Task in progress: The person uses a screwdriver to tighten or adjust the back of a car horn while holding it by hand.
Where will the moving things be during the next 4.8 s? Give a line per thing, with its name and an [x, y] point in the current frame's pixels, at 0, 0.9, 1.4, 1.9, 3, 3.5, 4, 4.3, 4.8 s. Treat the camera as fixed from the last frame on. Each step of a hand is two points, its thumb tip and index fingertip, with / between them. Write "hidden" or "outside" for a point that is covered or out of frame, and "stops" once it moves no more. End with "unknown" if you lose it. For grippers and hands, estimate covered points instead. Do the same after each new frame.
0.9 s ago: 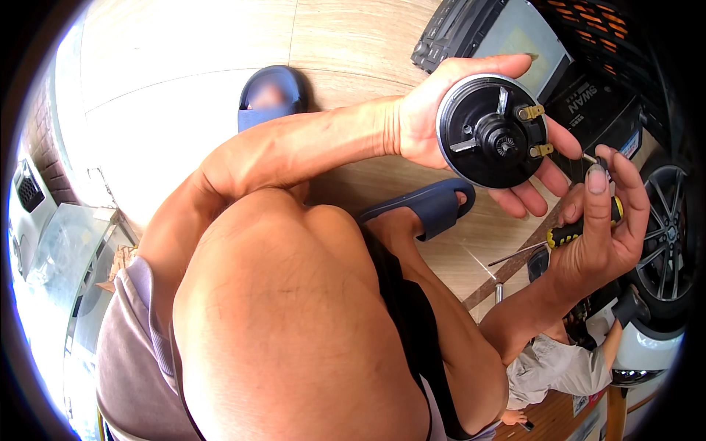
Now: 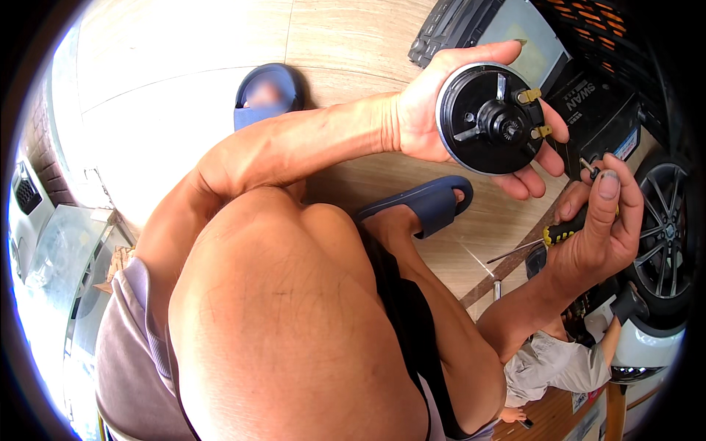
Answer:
round black car horn: [490, 119] [507, 91] hidden hidden hidden hidden hidden hidden hidden
yellow and black screwdriver: [558, 234] [575, 213] [662, 243] [657, 301] [643, 325] [652, 327] [659, 340] [657, 336] [655, 330]
small screw with black cap: [590, 169] [599, 142] hidden hidden hidden hidden hidden hidden hidden
left hand: [509, 40]/[562, 144] [512, 15]/[553, 86] unknown
right hand: [607, 171]/[605, 154] [607, 151]/[609, 144] unknown

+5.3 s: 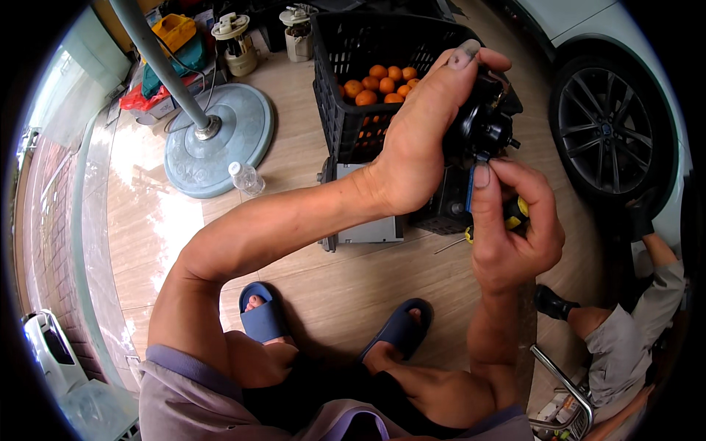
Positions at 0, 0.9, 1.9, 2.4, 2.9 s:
round black car horn: [481, 117] [475, 120] [445, 108] [444, 121] [438, 119]
yellow and black screwdriver: [471, 233] [465, 229] [463, 228] [468, 238] [468, 248]
left hand: [456, 47]/[507, 69] [455, 57]/[494, 78] [395, 34]/[465, 59] [406, 45]/[489, 84] [412, 52]/[485, 84]
right hand: [478, 172]/[496, 162] [468, 169]/[486, 161] [473, 165]/[523, 125] [469, 170]/[488, 135] [477, 187]/[491, 168]

